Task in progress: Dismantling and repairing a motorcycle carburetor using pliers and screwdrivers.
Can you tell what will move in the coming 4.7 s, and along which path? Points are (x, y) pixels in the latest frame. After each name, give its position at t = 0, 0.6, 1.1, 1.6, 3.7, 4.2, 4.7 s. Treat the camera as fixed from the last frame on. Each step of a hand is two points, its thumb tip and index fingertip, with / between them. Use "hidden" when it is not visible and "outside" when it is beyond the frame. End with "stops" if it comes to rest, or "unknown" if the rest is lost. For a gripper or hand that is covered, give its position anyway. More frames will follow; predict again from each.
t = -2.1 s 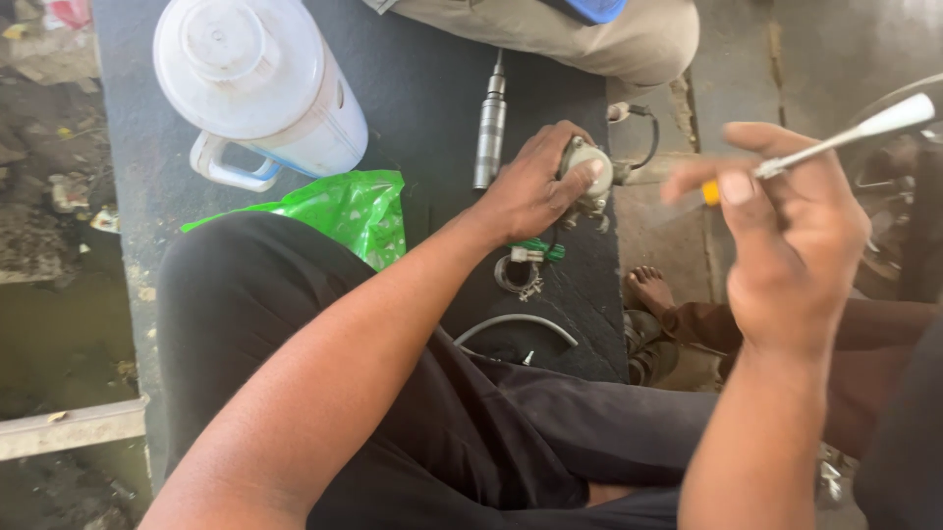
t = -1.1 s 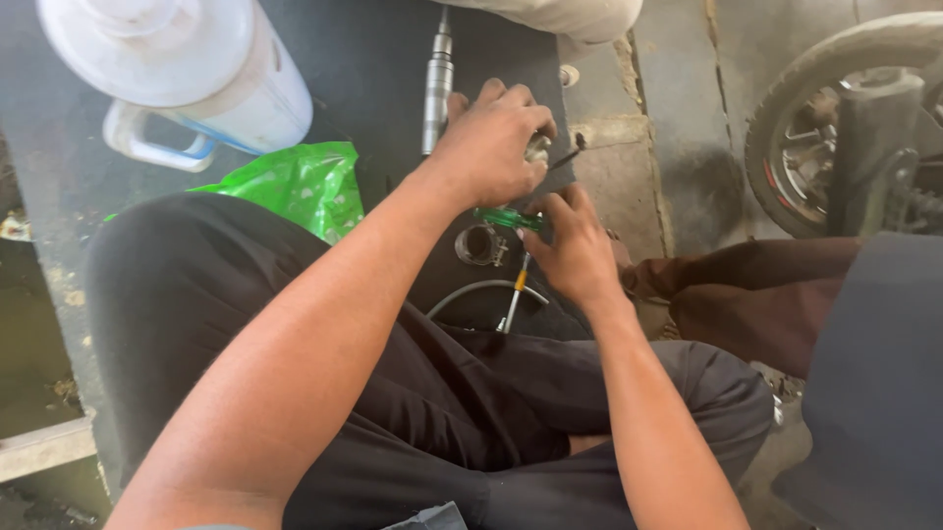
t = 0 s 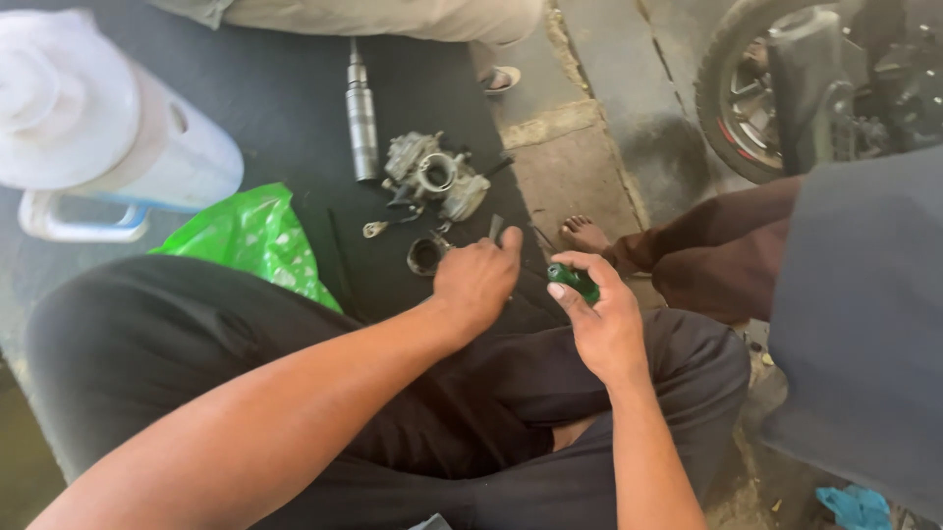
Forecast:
green screwdriver handle: (573, 281) (598, 270) (580, 275) (547, 295) (515, 337) stops
screwdriver shaft with orange sleeve: (495, 231) (548, 265) (531, 269) hidden (465, 319) stops
left hand: (499, 280)/(499, 248) (522, 269)/(536, 263) (505, 269)/(524, 261) (514, 290)/(541, 262) (511, 272)/(540, 195) (437, 303)/(468, 264) (451, 256)/(493, 152)
right hand: (553, 286)/(561, 261) (582, 280)/(589, 254) (567, 285)/(568, 259) (535, 305)/(535, 275) unknown

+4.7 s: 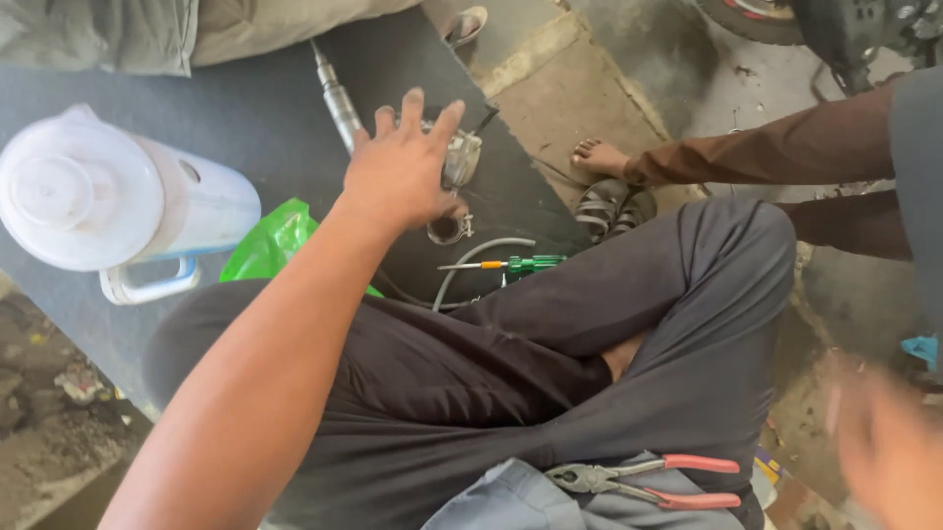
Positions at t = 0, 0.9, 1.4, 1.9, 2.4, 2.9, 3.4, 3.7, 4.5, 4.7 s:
metal carburetor: (454, 152) (487, 126) (486, 123) (481, 128) (470, 141) (464, 138) (464, 142) (467, 139) (461, 142) (461, 146)
green screwdriver handle: (535, 265) (605, 172) (594, 158) (603, 139) (588, 159) (582, 163) hidden hidden (582, 195) hidden
screwdriver shaft with orange sleeve: (479, 265) (546, 153) (543, 143) (538, 129) (525, 144) (520, 147) (537, 157) (535, 193) (520, 183) (524, 188)
left hand: (453, 213)/(453, 100) (479, 194)/(456, 125) (476, 192)/(459, 124) (473, 197)/(474, 127) (462, 203)/(477, 141) (458, 202)/(475, 141) (461, 201)/(472, 140) (464, 201)/(473, 135) stops
right hand: (827, 340)/(828, 320) (597, 195)/(585, 159) (588, 179)/(581, 146) (584, 163)/(575, 135) (590, 172)/(554, 146) (569, 186)/(557, 146) (579, 193)/(573, 160) (570, 226)/(559, 189) (567, 206)/(549, 179) (564, 211)/(556, 188)

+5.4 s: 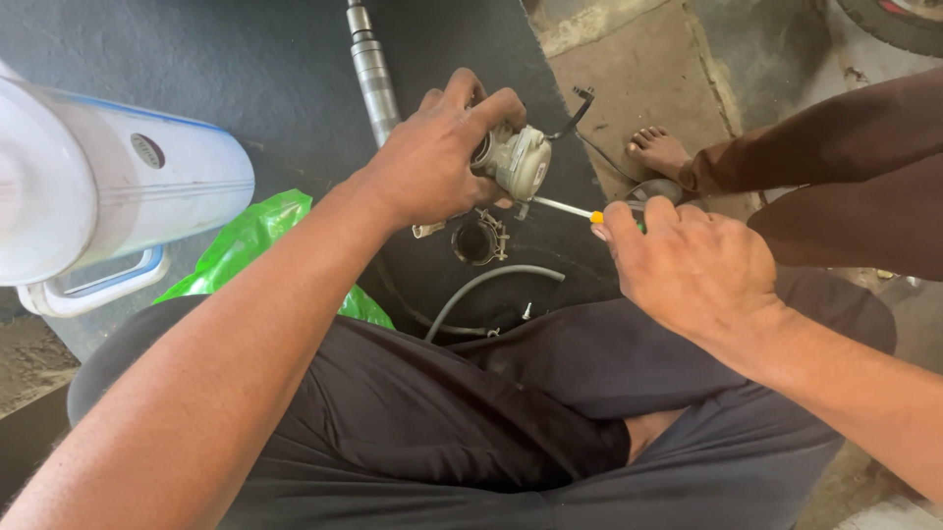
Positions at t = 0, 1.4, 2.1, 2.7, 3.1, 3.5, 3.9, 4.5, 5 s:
metal carburetor: (513, 160) (516, 159) (521, 168) (463, 59) (349, 370) outside outside outside outside
screwdriver shaft with orange sleeve: (576, 211) (606, 160) (588, 155) (596, 194) (555, 228) (524, 254) (484, 288) stops
left hand: (505, 207)/(521, 126) (508, 212)/(529, 124) (509, 215)/(535, 130) (492, 137)/(476, 28) (299, 485)/(372, 292) outside/(295, 459) outside outside/(383, 514) outside/(384, 521)
right hand: (610, 234)/(635, 228) (641, 191)/(641, 157) (646, 175)/(650, 162) (608, 224)/(626, 211) (474, 294)/(476, 238) (506, 301)/(487, 266) (511, 322)/(493, 302) (525, 317)/(501, 307) (527, 315)/(493, 288)

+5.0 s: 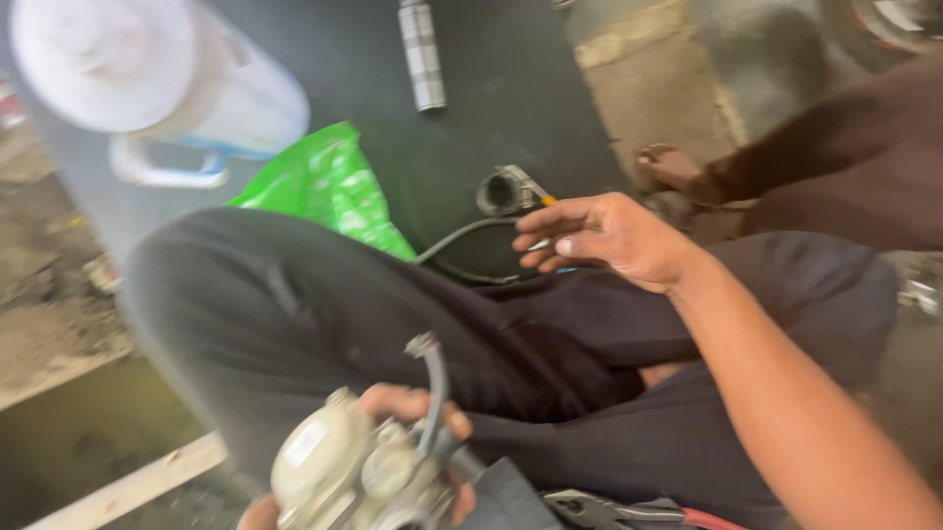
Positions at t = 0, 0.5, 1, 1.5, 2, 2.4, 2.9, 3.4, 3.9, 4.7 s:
metal carburetor: (358, 474) (383, 472) (422, 445) (419, 408) (399, 407) (403, 392) (533, 177) (546, 179) (563, 188) (575, 219)
small silver screw: (539, 244) hidden hidden hidden (551, 220) (554, 219) hidden hidden hidden hidden
curved grey hose: (466, 230) (470, 239) (487, 231) (458, 215) stops
black hose with clip: (449, 272) (435, 262) (470, 226) (441, 216) stops
left hand: (254, 503)/(422, 406) (253, 480)/(430, 388) (339, 495)/(431, 342) (364, 453)/(407, 338) (342, 462)/(407, 320) (356, 442)/(404, 306) (562, 252)/(476, 113) (557, 229)/(509, 109) (590, 243)/(553, 130) (546, 196)/(547, 174)
right hand: (555, 247)/(524, 228) (516, 272)/(519, 256) (566, 235)/(571, 220) (584, 228)/(565, 213) (577, 216)/(546, 213) (581, 227)/(551, 215) (602, 201)/(588, 183) (617, 166)/(581, 186) (592, 171)/(577, 198) (612, 202)/(578, 194)

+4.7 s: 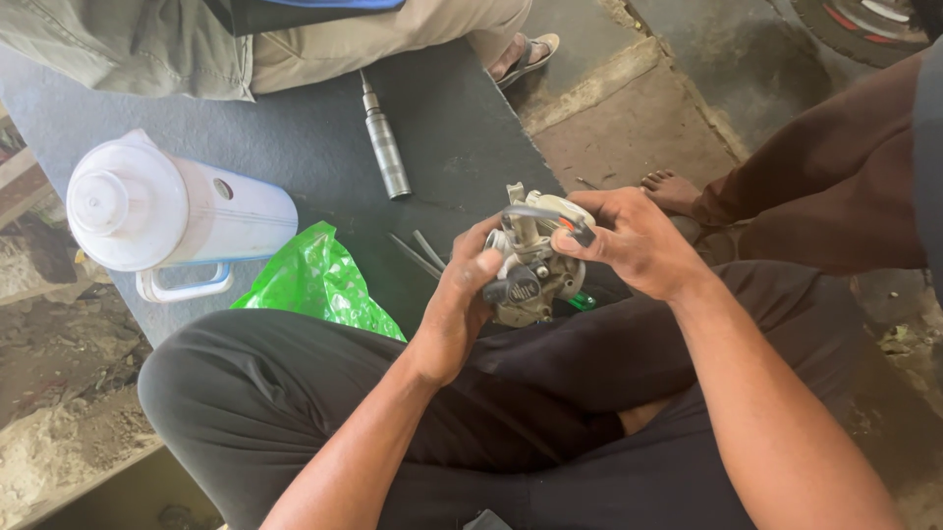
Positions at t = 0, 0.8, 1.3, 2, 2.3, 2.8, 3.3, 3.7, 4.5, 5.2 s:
metal carburetor: (533, 261) (553, 260) (545, 261) (555, 237) (554, 238) (527, 226) (523, 224) (503, 225) (442, 231) (471, 261)
left hand: (482, 252)/(510, 217) (498, 239)/(538, 228) (497, 239)/(539, 234) (582, 309)/(523, 220) (576, 306)/(526, 226) (547, 287)/(499, 219) (529, 287)/(497, 220) (522, 284)/(464, 210) (381, 272)/(462, 217) (395, 257)/(458, 219)
right hand: (561, 243)/(545, 231) (569, 216)/(565, 230) (556, 213)/(535, 221) (597, 197)/(562, 197) (602, 183)/(539, 199) (575, 187)/(559, 182) (594, 172)/(553, 182) (580, 193)/(559, 189) (586, 225)/(565, 200) (596, 232)/(579, 212)

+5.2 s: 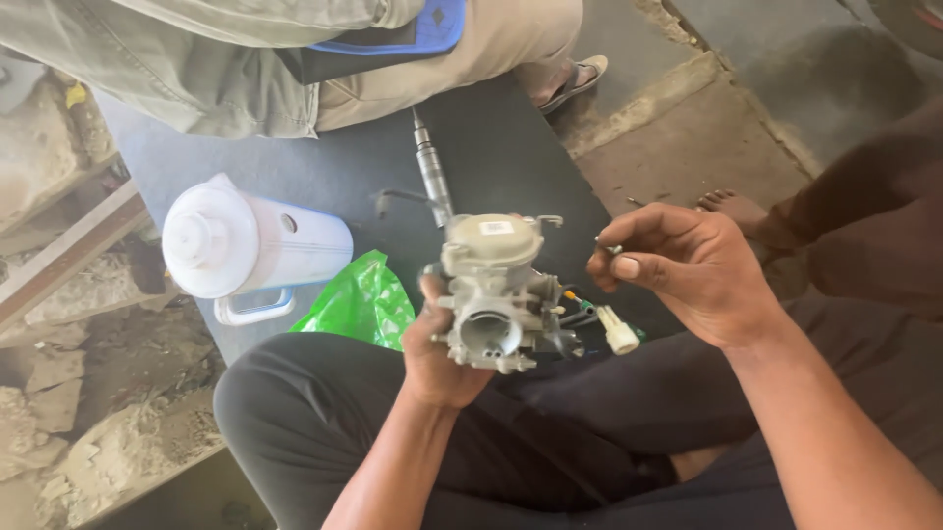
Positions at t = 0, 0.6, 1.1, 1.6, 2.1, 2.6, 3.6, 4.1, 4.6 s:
metal carburetor: (492, 291) (501, 288) (508, 291) (490, 292) (489, 288) (491, 282) (490, 281) (483, 287) (516, 313)
green screwdriver handle: (611, 321) (611, 321) (611, 321) (611, 321) (611, 321) (611, 321) (611, 321) (605, 329) (750, 163)
screwdriver shaft with orange sleeve: (569, 294) hidden hidden hidden hidden hidden hidden hidden (646, 243)
small silver screw: (611, 247) (586, 254) hidden hidden hidden hidden hidden hidden hidden
left hand: (415, 289)/(481, 248) (426, 286)/(500, 240) (510, 328)/(501, 256) (530, 345)/(499, 243) (532, 334)/(490, 241) (534, 324)/(492, 236) (534, 319)/(490, 238) (517, 328)/(484, 240) (535, 359)/(525, 266)
right hand: (621, 265)/(604, 243) (601, 271)/(590, 259) (647, 245)/(630, 227) (546, 289)/(536, 268) (529, 280)/(523, 253) (537, 272)/(536, 250) (525, 274)/(538, 261) (606, 343)/(629, 298) (743, 173)/(775, 135)

